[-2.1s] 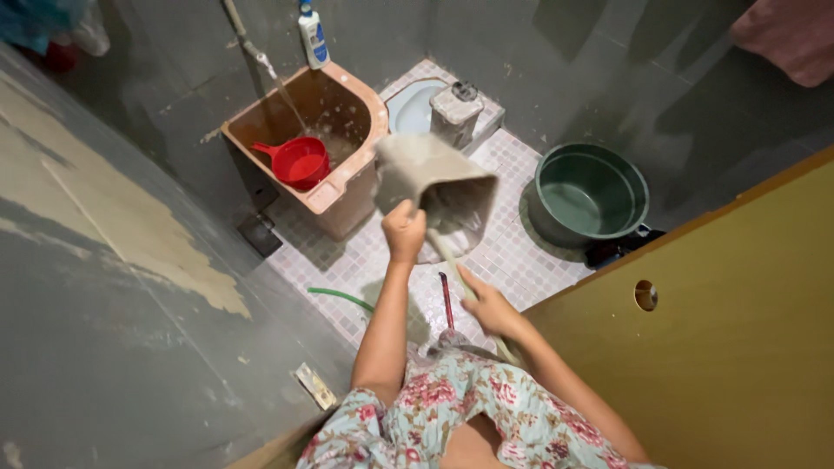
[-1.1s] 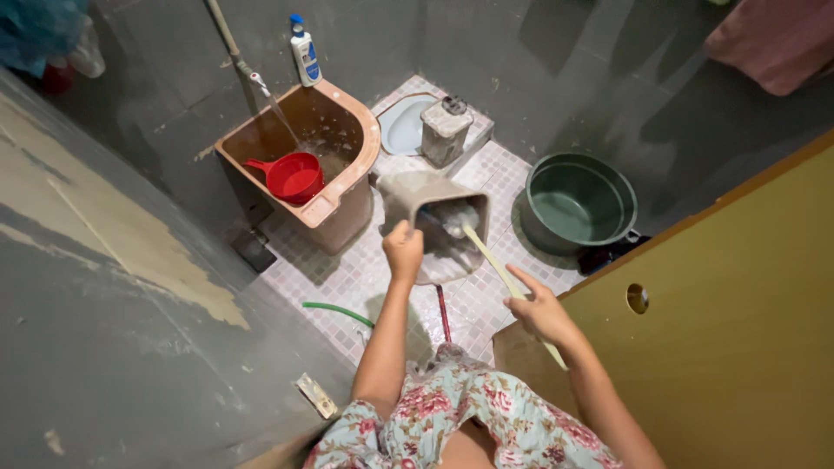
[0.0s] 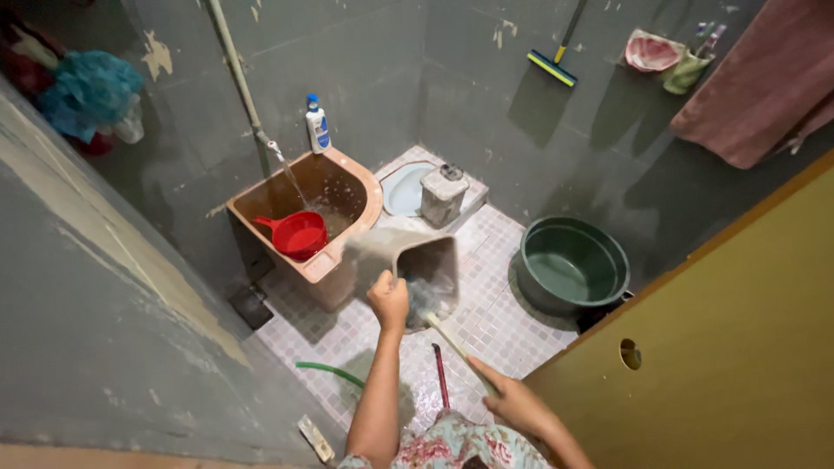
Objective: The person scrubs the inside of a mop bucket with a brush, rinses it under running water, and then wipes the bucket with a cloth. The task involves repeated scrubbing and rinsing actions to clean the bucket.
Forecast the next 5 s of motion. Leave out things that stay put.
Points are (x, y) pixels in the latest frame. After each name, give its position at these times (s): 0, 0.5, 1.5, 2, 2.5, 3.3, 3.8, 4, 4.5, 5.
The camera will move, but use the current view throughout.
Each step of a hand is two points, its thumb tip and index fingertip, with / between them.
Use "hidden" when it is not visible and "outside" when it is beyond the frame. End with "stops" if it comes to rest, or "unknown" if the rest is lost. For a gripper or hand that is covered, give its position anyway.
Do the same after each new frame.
beige square mop bucket: (407, 274) (420, 285) (420, 291) (406, 287) (405, 283) (404, 287) (397, 245) (364, 222) (361, 201) (373, 192)
long-handled toilet brush with blue bristles: (451, 341) (464, 338) (452, 346) (464, 346) (460, 327) (464, 329) (434, 280) (436, 252) (435, 221) (412, 210)
left hand: (398, 282)/(394, 289) (408, 286)/(401, 293) (396, 286)/(391, 293) (387, 289)/(382, 298) (389, 288)/(381, 298) (388, 287)/(381, 295) (369, 252)/(365, 260) (345, 234)/(342, 242) (351, 204)/(348, 211) (357, 193)/(353, 197)
right hand: (487, 398)/(478, 357) (503, 391)/(495, 361) (499, 395)/(474, 360) (513, 401)/(493, 363) (512, 366)/(488, 340) (516, 371)/(491, 343) (473, 313)/(452, 289) (495, 287)/(471, 267) (482, 245)/(463, 228) (449, 234)/(433, 221)

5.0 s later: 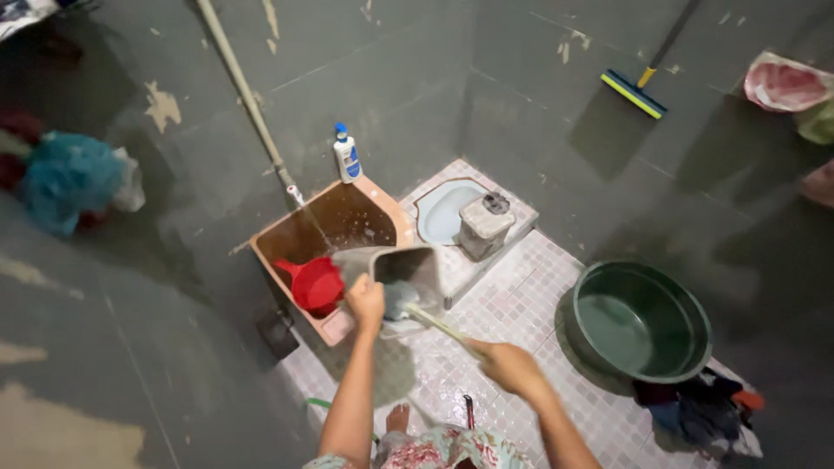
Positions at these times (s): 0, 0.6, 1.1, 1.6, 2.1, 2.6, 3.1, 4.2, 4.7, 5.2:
beige square mop bucket: (394, 285) (395, 255) (409, 249) (415, 244) (401, 237) (402, 239) (407, 269) (420, 299) (421, 262) (446, 281)
long-handled toilet brush with blue bristles: (438, 324) (400, 297) (447, 264) (458, 268) (438, 268) (445, 278) (458, 283) (466, 309) (478, 314) (472, 317)
left hand: (374, 287)/(369, 293) (372, 247)/(370, 250) (379, 248)/(376, 245) (381, 241)/(380, 238) (374, 242)/(369, 241) (375, 246)/(371, 243) (383, 249)/(386, 244) (411, 273)/(419, 269) (404, 253)/(404, 253) (421, 265)/(418, 263)
right hand: (484, 365)/(464, 340) (420, 348)/(414, 318) (440, 324)/(453, 300) (441, 329)/(459, 307) (427, 343)/(442, 311) (427, 360)/(446, 333) (438, 360)/(459, 334) (471, 397)/(482, 363) (468, 390)/(485, 361) (447, 358)/(466, 334)

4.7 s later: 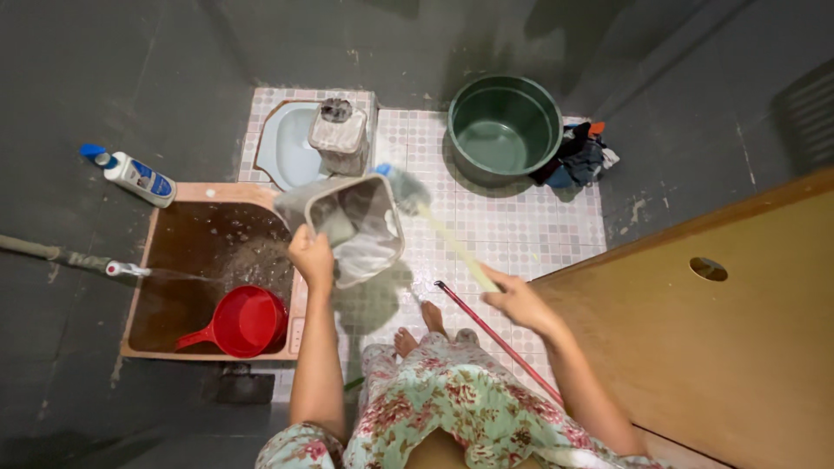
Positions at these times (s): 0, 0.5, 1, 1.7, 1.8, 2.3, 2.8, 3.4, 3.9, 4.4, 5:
beige square mop bucket: (347, 228) (382, 225) (368, 215) (378, 252) (390, 271) (391, 256) (378, 252) (402, 244) (395, 253) (362, 223) (357, 204)
long-handled toilet brush with blue bristles: (440, 232) (444, 240) (438, 244) (443, 234) (435, 236) (434, 228) (430, 239) (434, 213) (431, 213) (446, 216) (454, 234)
left hand: (323, 233)/(323, 234) (346, 230)/(342, 230) (327, 229)/(321, 238) (346, 245)/(348, 234) (367, 255)/(372, 245) (374, 248)/(376, 238) (365, 242)/(366, 236) (385, 250)/(378, 253) (356, 245)/(354, 244) (324, 245)/(317, 240) (320, 236)/(313, 227)
right hand: (486, 298)/(476, 264) (455, 292)/(448, 257) (448, 297)/(442, 259) (486, 298)/(469, 263) (475, 292)/(458, 261) (477, 305)/(463, 265) (489, 313)/(471, 272) (478, 295)/(468, 256) (467, 290)/(458, 251) (482, 290)/(476, 255) (485, 299)/(473, 265)

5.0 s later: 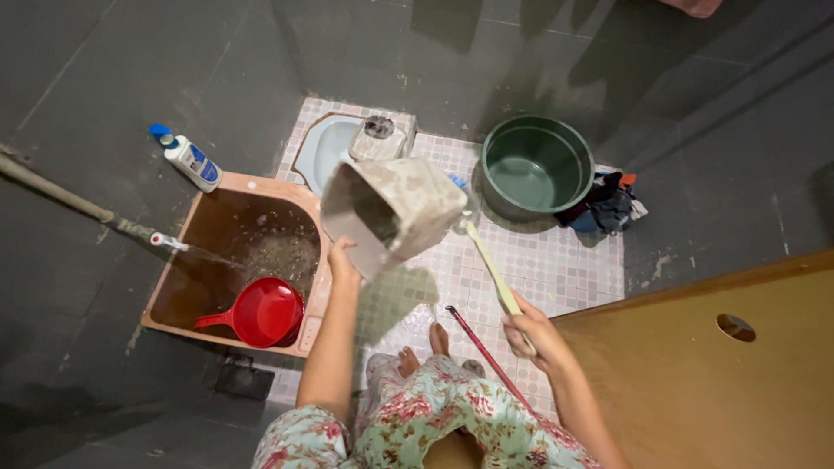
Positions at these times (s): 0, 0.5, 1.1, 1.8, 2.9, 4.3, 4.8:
beige square mop bucket: (391, 215) (419, 219) (407, 209) (405, 190) (421, 275) (407, 255) (420, 250)
long-handled toilet brush with blue bristles: (485, 254) (491, 261) (468, 264) (467, 260) (446, 239) (447, 273) (438, 282)
left hand: (352, 240)/(346, 231) (371, 241)/(368, 234) (376, 227)/(368, 230) (379, 206)/(377, 211) (400, 261)/(401, 252) (385, 238)/(383, 241) (401, 241)/(396, 246)
right hand: (507, 321)/(499, 287) (496, 302)/(491, 273) (494, 309)/(489, 301) (510, 300)/(512, 304) (492, 316)/(477, 275) (499, 341)/(481, 303) (475, 331)/(458, 300)

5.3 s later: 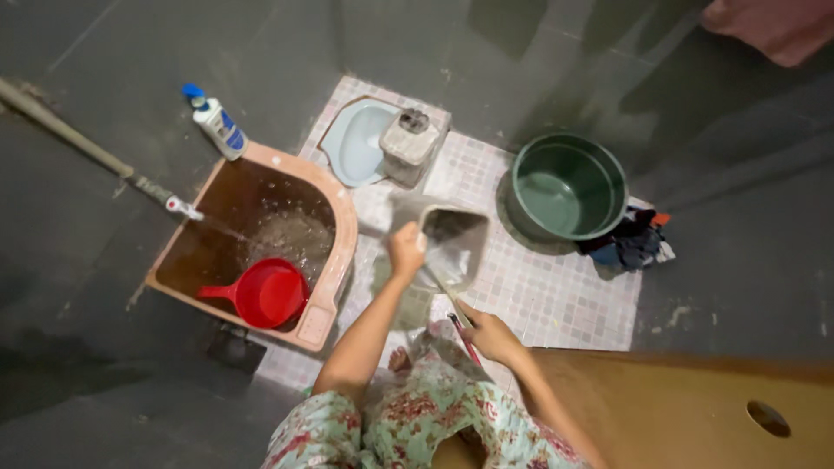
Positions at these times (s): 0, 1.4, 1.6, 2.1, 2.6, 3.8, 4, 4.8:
beige square mop bucket: (440, 244) (386, 145) (383, 147) (392, 161) (392, 161) (393, 169) (388, 167) (455, 137)
long-handled toilet brush with blue bristles: (443, 288) (471, 137) (457, 136) (452, 128) (443, 123) (418, 129) stops
soapy gray scrubbing cloth: (413, 121) (413, 121) (413, 121) (413, 121) (413, 121) (432, 167) (438, 178) (466, 121)
left hand: (419, 230)/(412, 236) (376, 152)/(367, 155) (380, 157)/(373, 159) (407, 148)/(403, 141) (409, 119)/(408, 111) (402, 174)/(400, 175) (404, 178)/(406, 177) (439, 148)/(440, 143)
right hand: (463, 331)/(457, 296) (484, 158)/(478, 156) (468, 154)/(462, 151) (457, 151)/(455, 146) (446, 145)/(452, 134) (432, 146)/(431, 148) (439, 158)/(436, 158) (465, 113)/(472, 99)

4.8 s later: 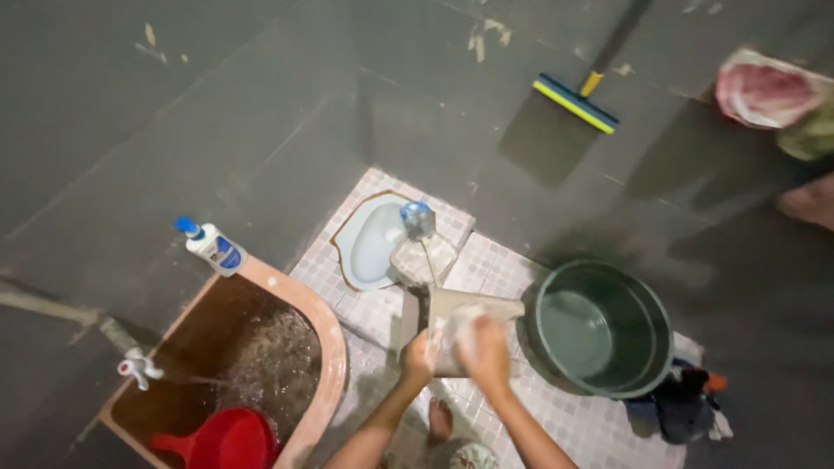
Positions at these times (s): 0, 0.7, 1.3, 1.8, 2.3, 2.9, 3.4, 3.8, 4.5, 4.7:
beige square mop bucket: (459, 328) (461, 440) outside outside outside outside outside outside outside outside
soapy gray scrubbing cloth: (469, 327) outside outside outside outside outside outside outside outside outside
left hand: (438, 342)/(440, 333) (411, 445)/(419, 424) outside outside outside outside outside outside outside outside
right hand: (466, 333)/(477, 316) outside outside outside outside outside outside outside outside outside

